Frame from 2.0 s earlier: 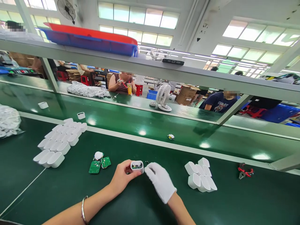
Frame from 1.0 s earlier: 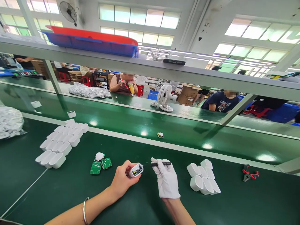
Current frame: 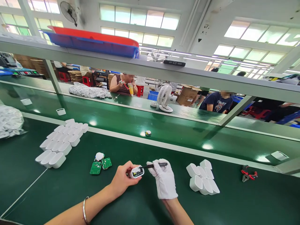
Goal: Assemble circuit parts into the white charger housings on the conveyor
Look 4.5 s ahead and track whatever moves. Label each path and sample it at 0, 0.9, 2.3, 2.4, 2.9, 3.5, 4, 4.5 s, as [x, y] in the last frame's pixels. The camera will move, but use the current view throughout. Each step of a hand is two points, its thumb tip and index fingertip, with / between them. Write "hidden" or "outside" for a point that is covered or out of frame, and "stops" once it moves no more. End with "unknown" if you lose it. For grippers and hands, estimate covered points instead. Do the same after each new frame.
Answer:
white charger housing: [137, 173] [132, 178] [138, 176] [138, 176] [137, 177] [140, 180] [140, 182] [139, 184]
black tweezers: [155, 166] [136, 130] [159, 170] [160, 169] [160, 170] [159, 171] [157, 171] [163, 170]
left hand: [140, 178]/[137, 173] [141, 178]/[137, 171] [141, 177]/[140, 169] [141, 177]/[140, 168] [142, 180]/[141, 171] [143, 183]/[141, 174] [142, 183]/[140, 175] [142, 182]/[142, 172]
right hand: [155, 159]/[160, 160] [133, 129]/[138, 128] [151, 162]/[151, 165] [152, 162]/[152, 164] [153, 164]/[153, 166] [152, 163]/[153, 168] [147, 163]/[150, 170] [159, 164]/[162, 166]

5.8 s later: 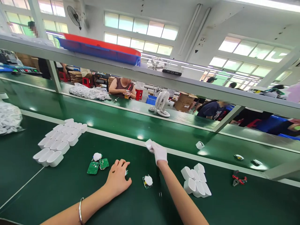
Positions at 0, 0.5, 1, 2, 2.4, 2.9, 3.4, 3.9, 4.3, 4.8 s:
white charger housing: [150, 145] [148, 138] stops
black tweezers: [159, 180] [159, 180] [159, 180] [159, 180] [159, 180] [159, 180] [159, 180] [159, 180] [158, 169] [156, 167]
green circuit board with white cap: [148, 181] [148, 181] [148, 181] [145, 171] [140, 173] [137, 172] [138, 179] [136, 172] [132, 165] [134, 171]
white charger housing: [187, 173] [176, 162] [166, 163] [134, 168] [134, 169] [136, 171] [141, 178] [141, 171] [135, 166] [136, 171]
left hand: [127, 174]/[131, 164] [127, 171]/[130, 162] [133, 173]/[136, 159] [134, 173]/[137, 158] [132, 174]/[138, 162] [138, 181]/[140, 163] [139, 187]/[143, 167] [138, 178]/[139, 160] [133, 165]/[137, 156] [138, 176]/[141, 167]
right hand: [150, 140]/[148, 142] [169, 154]/[170, 155] unknown

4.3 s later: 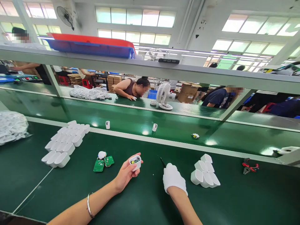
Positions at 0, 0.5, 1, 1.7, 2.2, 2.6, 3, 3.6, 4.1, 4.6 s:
black tweezers: [163, 163] [159, 161] [158, 163] [158, 164] [157, 165] [165, 164] [158, 167] [147, 172] [159, 146] hidden
green circuit board with white cap: [135, 161] [138, 167] [139, 170] [140, 170] [141, 171] [141, 170] hidden hidden hidden [151, 129]
white charger housing: [135, 162] [136, 167] [138, 170] [140, 171] [141, 172] [141, 172] [140, 176] [134, 179] [148, 150] [151, 130]
green circuit board with white cap: [195, 136] [195, 136] [195, 136] [195, 136] [195, 136] [195, 136] [195, 136] [195, 136] [195, 136] [138, 127]
left hand: [136, 161]/[140, 152] [143, 171]/[145, 163] [144, 174]/[146, 167] [144, 176]/[146, 167] [145, 177]/[146, 168] [144, 175]/[146, 164] [145, 178]/[145, 163] [144, 177]/[145, 164] [139, 168]/[140, 153] [134, 173]/[133, 155]
right hand: [168, 167]/[165, 169] [157, 158]/[159, 158] [154, 158]/[156, 159] [153, 160]/[155, 160] [153, 159]/[156, 161] [161, 158]/[164, 159] unknown

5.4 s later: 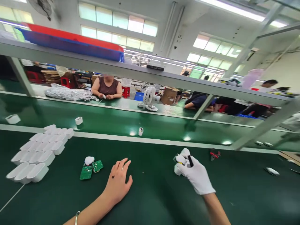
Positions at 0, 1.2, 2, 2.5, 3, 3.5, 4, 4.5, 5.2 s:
black tweezers: hidden [147, 169] [145, 175] [145, 176] [146, 171] [148, 166] [145, 168] [148, 170] [150, 160]
green circuit board with white cap: hidden [136, 165] [136, 166] [135, 167] [137, 174] [136, 169] [133, 167] [131, 161] [131, 165]
white charger housing: hidden [128, 164] [130, 167] [130, 168] [135, 175] [134, 167] [132, 166] [131, 163] [132, 166]
left hand: [127, 174]/[131, 160] [125, 169]/[133, 154] [126, 170]/[135, 156] [127, 171]/[136, 157] [135, 179]/[140, 162] [136, 174]/[137, 161] [136, 173]/[137, 163] [133, 166]/[133, 159] [134, 170]/[135, 163]

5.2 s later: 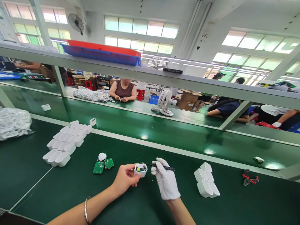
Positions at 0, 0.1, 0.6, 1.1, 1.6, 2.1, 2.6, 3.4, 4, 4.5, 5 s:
green circuit board with white cap: [141, 168] [140, 168] [142, 172] [145, 176] [144, 175] hidden hidden hidden [149, 137] stops
white charger housing: [141, 170] [140, 170] [141, 174] [145, 178] [143, 178] [138, 175] [139, 176] [151, 144] [149, 138] stops
white charger housing: [205, 189] [205, 189] [205, 189] [205, 189] [205, 189] [205, 189] [205, 189] [205, 189] [205, 189] [171, 177] [137, 165]
left hand: [142, 174]/[144, 168] [142, 174]/[144, 168] [143, 179]/[146, 173] [143, 181]/[148, 172] [143, 181]/[147, 172] [141, 168]/[143, 168] [140, 164]/[142, 166] [136, 162]/[136, 154] [122, 160]/[128, 149] [130, 166]/[136, 158] [138, 172]/[139, 157]
right hand: [157, 160]/[157, 157] [157, 160]/[157, 157] [153, 161]/[154, 161] [160, 163]/[161, 162] [164, 163]/[164, 162] [148, 168]/[146, 159] [145, 166]/[140, 164] [150, 138]/[151, 139] [133, 164]/[135, 156] unknown

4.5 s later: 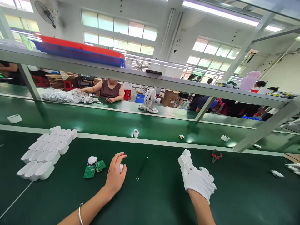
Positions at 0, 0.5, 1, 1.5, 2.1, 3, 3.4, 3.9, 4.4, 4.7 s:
white charger housing: [159, 166] [128, 162] [120, 152] [121, 154] [122, 159] [124, 160] [124, 160] [129, 164] [132, 163] [129, 160]
green circuit board with white cap: [121, 168] [121, 168] [124, 167] [130, 164] [127, 161] [129, 161] [129, 160] [131, 164] [132, 163] [128, 160]
left hand: [122, 164]/[127, 155] [130, 167]/[131, 154] [119, 156]/[121, 145] [120, 161]/[123, 148] [119, 163]/[127, 152] [120, 165]/[128, 153] [122, 165]/[128, 153] [123, 171]/[133, 157] [131, 172]/[133, 154] [131, 165]/[131, 152]

